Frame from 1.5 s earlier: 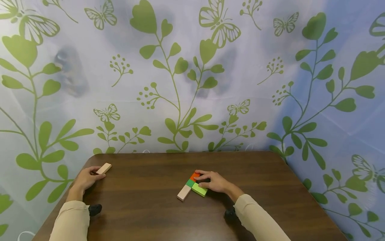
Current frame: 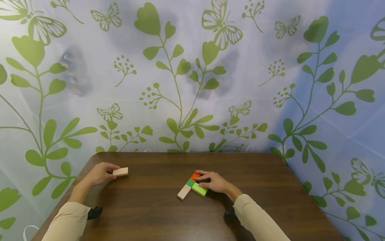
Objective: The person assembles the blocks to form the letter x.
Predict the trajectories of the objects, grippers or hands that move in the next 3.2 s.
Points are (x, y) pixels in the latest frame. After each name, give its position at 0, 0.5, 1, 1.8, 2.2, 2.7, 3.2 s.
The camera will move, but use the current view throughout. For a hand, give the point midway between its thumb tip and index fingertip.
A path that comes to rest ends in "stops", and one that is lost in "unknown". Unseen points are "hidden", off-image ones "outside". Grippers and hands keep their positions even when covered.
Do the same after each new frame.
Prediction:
plain wooden rectangular block: (120, 172) (134, 173) (148, 174) (169, 175) (178, 178) (183, 179) (183, 178)
left hand: (120, 174) (135, 175) (149, 176) (169, 176) (178, 179) (182, 179) (184, 178)

